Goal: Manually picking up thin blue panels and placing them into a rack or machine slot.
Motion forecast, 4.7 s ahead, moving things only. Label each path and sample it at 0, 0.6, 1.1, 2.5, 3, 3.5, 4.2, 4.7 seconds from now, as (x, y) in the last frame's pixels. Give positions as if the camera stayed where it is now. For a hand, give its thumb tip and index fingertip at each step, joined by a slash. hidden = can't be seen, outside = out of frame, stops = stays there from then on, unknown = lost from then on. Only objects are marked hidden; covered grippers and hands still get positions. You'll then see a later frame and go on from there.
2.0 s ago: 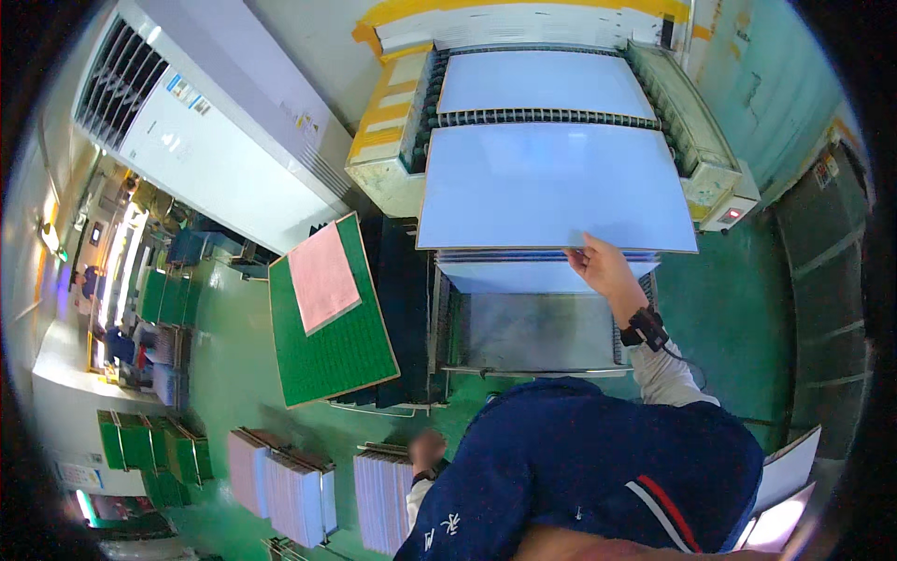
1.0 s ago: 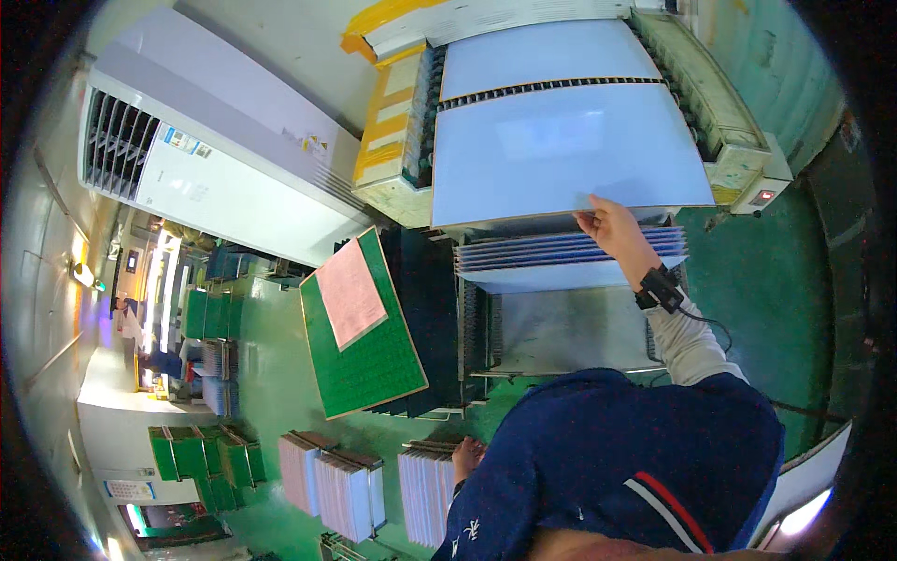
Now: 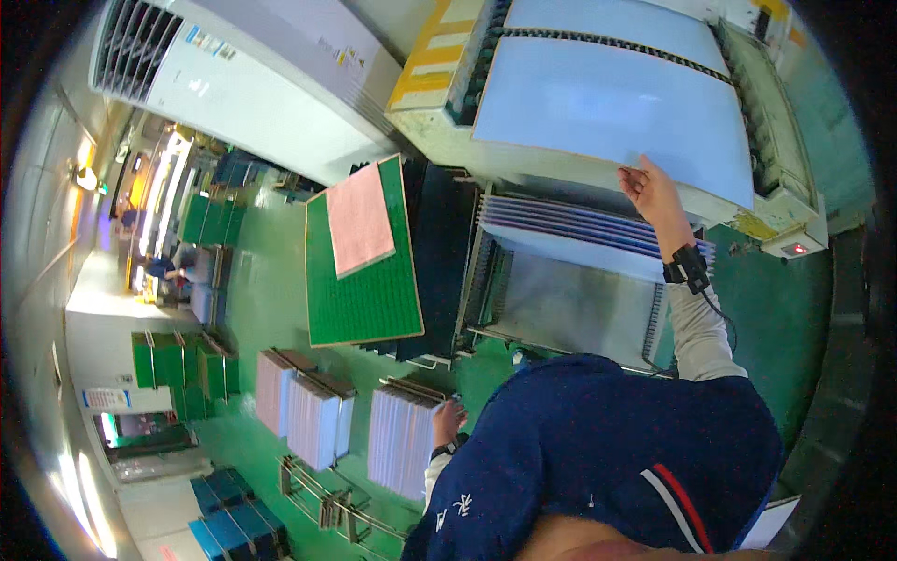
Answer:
thin light blue panel: (619, 109) (602, 30) stops
thin light blue panel: hidden (597, 216) (590, 203) (590, 169) (605, 195) (618, 178) (633, 139) (625, 120)
left hand: (449, 400)/(455, 401) (456, 411)/(461, 412) (458, 405)/(463, 405) (448, 374)/(455, 375) (445, 382)/(450, 384) (448, 382)/(451, 385) (453, 394)/(453, 393) (449, 395)/(453, 395)
right hand: (642, 156)/(632, 164) (590, 214)/(606, 207) (597, 205)/(610, 208) (687, 253)/(694, 229) (653, 250)/(648, 247) (643, 226)/(633, 228) (643, 189)/(633, 191) (641, 173)/(632, 178)

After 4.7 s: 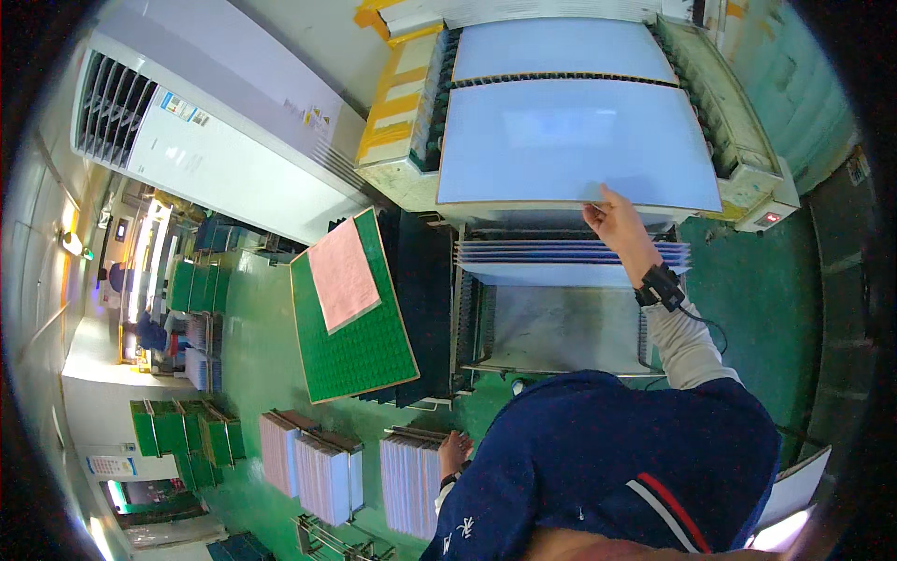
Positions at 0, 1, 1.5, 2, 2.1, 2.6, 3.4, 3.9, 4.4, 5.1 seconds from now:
thin light blue panel: (577, 140) (548, 65) stops
thin light blue panel: hidden (575, 241) (561, 236) (546, 217) (546, 207) (579, 128) (574, 215) (567, 198) (575, 169) (575, 152)
left hand: (455, 432)/(459, 432) (460, 443)/(466, 443) (468, 445)/(473, 445) (465, 446)/(470, 445) (465, 444)/(470, 444) (460, 418)/(466, 419) (452, 420)/(457, 420) (451, 419)/(457, 420) (452, 429)/(459, 430) (454, 429)/(459, 429)
right hand: (605, 186)/(598, 194) (563, 231)/(575, 232) (567, 230)/(578, 230) (582, 199)/(591, 190) (591, 181)/(597, 167) (722, 140)/(721, 112) (639, 262)/(632, 259) (622, 246)/(612, 251) (614, 214)/(606, 218) (611, 199)/(612, 207)

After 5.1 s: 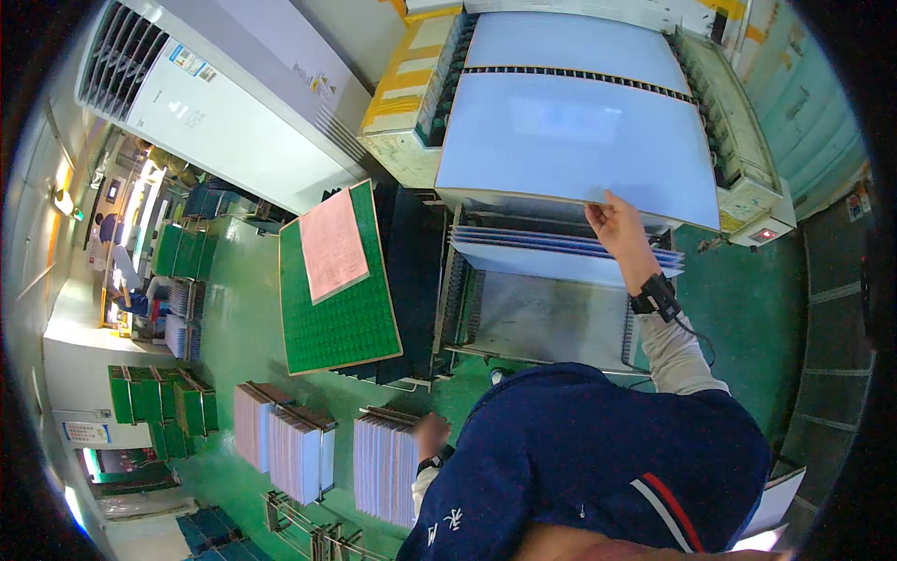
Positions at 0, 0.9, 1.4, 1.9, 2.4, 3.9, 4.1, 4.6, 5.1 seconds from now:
thin light blue panel: (579, 140) (577, 121) (566, 114) stops
thin light blue panel: hidden hidden (566, 241) (566, 241) (548, 228) (635, 71) (628, 89) (610, 167) (582, 152)
left hand: (431, 414)/(436, 415) (432, 418)/(438, 420) (434, 423)/(438, 423) (441, 429)/(446, 429) (441, 430)/(446, 429) (437, 404)/(442, 405) (438, 406)/(441, 405) (437, 397)/(441, 399) (437, 412)/(441, 415)
right hand: (609, 192)/(609, 200) (608, 167)/(596, 177) (556, 241)/(567, 229) (554, 231)/(572, 236) (570, 218)/(581, 220) (721, 128)/(724, 111) (702, 190)/(707, 164) (627, 225)/(630, 218) (588, 208)/(579, 215)

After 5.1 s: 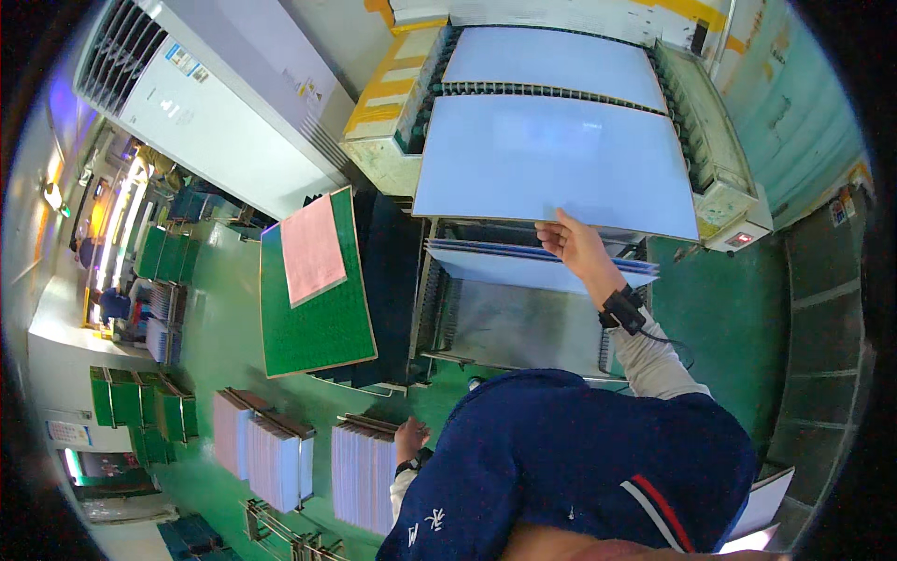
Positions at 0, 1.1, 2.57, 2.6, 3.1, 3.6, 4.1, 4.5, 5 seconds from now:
thin light blue panel: (554, 158) (554, 133) (535, 114) stops
thin light blue panel: hidden (548, 250) (513, 247) (514, 248) (517, 245) (534, 131) (524, 171) (541, 179) (555, 171)
right hand: (560, 213)/(552, 220) (556, 177)/(547, 187) (535, 254)/(545, 248) (536, 254)/(545, 249) (550, 248)/(552, 239) (636, 134)/(641, 114) (606, 238)/(607, 222) (600, 242)/(597, 236) (581, 227)/(574, 231)

